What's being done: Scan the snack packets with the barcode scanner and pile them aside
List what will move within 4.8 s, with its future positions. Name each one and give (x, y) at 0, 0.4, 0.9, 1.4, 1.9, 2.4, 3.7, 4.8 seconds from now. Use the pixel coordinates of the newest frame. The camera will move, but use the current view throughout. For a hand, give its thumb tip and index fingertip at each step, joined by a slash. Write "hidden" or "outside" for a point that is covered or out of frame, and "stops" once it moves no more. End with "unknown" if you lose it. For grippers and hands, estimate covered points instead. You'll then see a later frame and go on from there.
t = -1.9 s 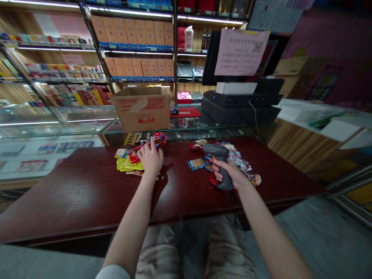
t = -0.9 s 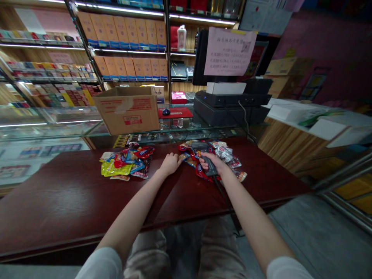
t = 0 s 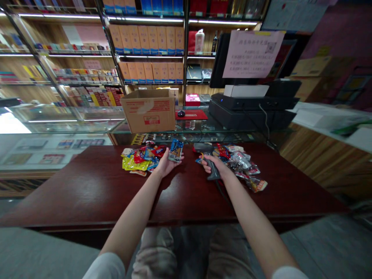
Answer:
gray barcode scanner: (209, 158) (206, 161) (207, 160) (205, 162) (207, 160) (221, 161) (219, 156) (214, 157)
blue snack packet: (176, 150) (172, 147) (169, 150) (172, 149) (169, 146) (142, 150) stops
left hand: (169, 148)/(180, 151) (166, 147)/(177, 147) (173, 150)/(170, 149) (174, 152)/(172, 148) (167, 151)/(163, 140) (144, 149)/(137, 145) (179, 146)/(178, 145) (175, 156)/(180, 155)
right hand: (203, 156)/(200, 157) (201, 160)/(198, 162) (202, 159)/(200, 162) (199, 161)/(198, 163) (201, 159)/(202, 161) (215, 151)/(214, 152) (213, 151)/(211, 152) (207, 154)/(204, 155)

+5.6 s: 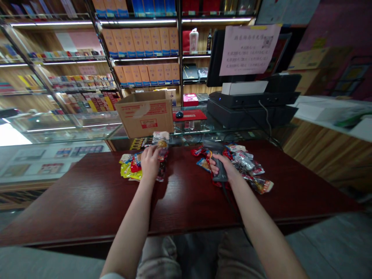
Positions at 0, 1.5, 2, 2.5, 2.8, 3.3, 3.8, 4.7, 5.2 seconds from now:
gray barcode scanner: (219, 158) (231, 154) (214, 159) (213, 161) (214, 159) (216, 158) (218, 157) (240, 151) (257, 157)
clear snack packet with orange and white label: (161, 143) (148, 152) (148, 152) (148, 152) (148, 152) hidden hidden hidden hidden
red snack packet: (198, 152) (198, 149) (185, 151) (186, 154) (185, 154) (150, 152) (150, 153) (139, 160) (139, 160)
left hand: (158, 155)/(162, 150) (194, 156)/(189, 150) (185, 160)/(178, 155) (186, 163)/(180, 157) (186, 162)/(180, 156) (147, 152)/(144, 150) (164, 158)/(159, 155) (175, 158)/(172, 147) (219, 154)/(208, 150)
right hand: (212, 154)/(210, 155) (223, 148)/(225, 152) (207, 158)/(205, 159) (205, 160)/(205, 163) (207, 159)/(205, 160) (210, 157)/(208, 157) (211, 156)/(211, 157) (230, 147)/(230, 148) (250, 151)/(247, 154)

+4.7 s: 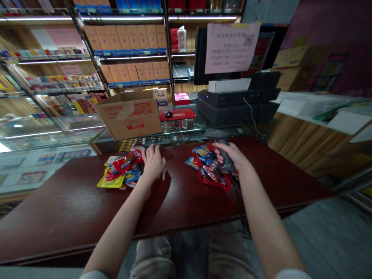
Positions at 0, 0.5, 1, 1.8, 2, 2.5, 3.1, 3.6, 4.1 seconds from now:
gray barcode scanner: (223, 148) (240, 153) (230, 153) (197, 154) (198, 155) (195, 156) (231, 150) (240, 150) (232, 152)
blue snack packet: (201, 152) (203, 149) (185, 145) (164, 156) (166, 157) (167, 157) (144, 157) (163, 165) (163, 165)
clear packet of dark snack: (212, 170) (212, 170) (212, 170) (212, 170) (212, 170) (212, 170) (212, 170) (200, 164) (190, 147)
left hand: (162, 159)/(159, 148) (207, 152)/(196, 149) (185, 145)/(181, 143) (166, 153)/(166, 152) (168, 154)/(168, 154) (168, 157)/(168, 155) (143, 157)/(142, 152) (200, 160)/(195, 161) (188, 156)/(184, 147)
right hand: (213, 145)/(215, 146) (234, 148)/(232, 150) (225, 149)/(223, 151) (192, 152)/(190, 153) (192, 154)/(191, 155) (188, 157)/(190, 158) (224, 146)/(227, 150) (234, 145)/(231, 146) (226, 150)/(223, 150)

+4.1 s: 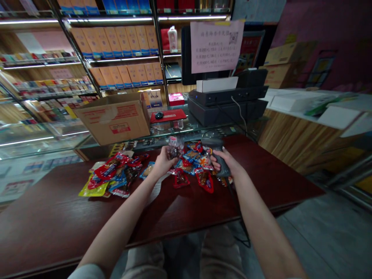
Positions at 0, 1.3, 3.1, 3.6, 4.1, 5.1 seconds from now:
gray barcode scanner: (219, 153) (210, 158) (214, 156) (205, 162) (204, 164) (209, 159)
clear packet of dark snack: (174, 150) (137, 158) (131, 173) stops
red snack packet: (181, 178) (181, 178) (172, 161) (163, 154) (169, 160) (138, 161)
left hand: (176, 159)/(171, 150) (150, 164)/(149, 152) (165, 154)/(165, 154) (162, 156)/(161, 149) (166, 158)/(170, 151) (155, 163)/(151, 160)
right hand: (212, 152)/(210, 152) (204, 158)/(203, 157) (208, 155)/(206, 155) (199, 164)/(200, 164) (198, 168)/(202, 167) (203, 161)/(206, 162)

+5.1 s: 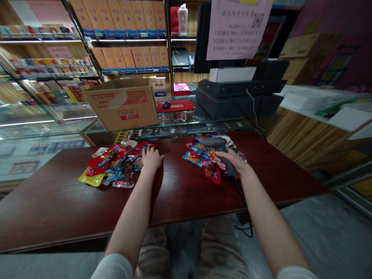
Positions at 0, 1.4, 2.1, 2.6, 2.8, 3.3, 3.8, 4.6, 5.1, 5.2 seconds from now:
red snack packet: (149, 149) (134, 148) stops
blue snack packet: (192, 157) (184, 155) (186, 152) (173, 150) (143, 144) (153, 153) stops
blue snack packet: (199, 148) (199, 148) (199, 148) (199, 148) (199, 148) (199, 148) (199, 148) (188, 153) (184, 149) (186, 149)
left hand: (163, 152)/(159, 149) (179, 149)/(177, 149) (185, 153)/(181, 145) (170, 149)/(172, 139) (149, 145)/(149, 140) (147, 151)/(146, 148) (193, 159)/(192, 150) (190, 158)/(183, 151) (189, 155)/(188, 148) (190, 155)/(189, 148)

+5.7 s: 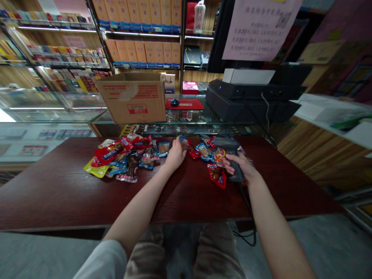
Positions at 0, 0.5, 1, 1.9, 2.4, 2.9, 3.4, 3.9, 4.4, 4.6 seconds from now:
gray barcode scanner: (231, 155) (238, 152) (241, 152) (232, 155) (227, 157) (227, 157) (231, 155) (233, 154) (237, 153) (236, 153)
blue snack packet: (183, 143) (160, 145) stops
small red snack packet: (192, 151) (192, 151) (194, 151) (194, 150) (201, 149) (201, 148) (146, 142) (147, 145) stops
left hand: (183, 151)/(180, 137) (171, 152)/(168, 146) (191, 154)/(190, 145) (193, 161)/(195, 152) (196, 163)/(202, 156) (197, 163)/(202, 156) (160, 146)/(157, 141) (170, 148)/(164, 148) (200, 163)/(202, 159) (195, 158)/(190, 157)
right hand: (225, 156)/(224, 155) (232, 151)/(229, 150) (235, 150)/(231, 150) (225, 156)/(226, 156) (220, 158)/(220, 158) (219, 158)/(221, 159) (224, 155)/(225, 155) (228, 153)/(225, 152) stops

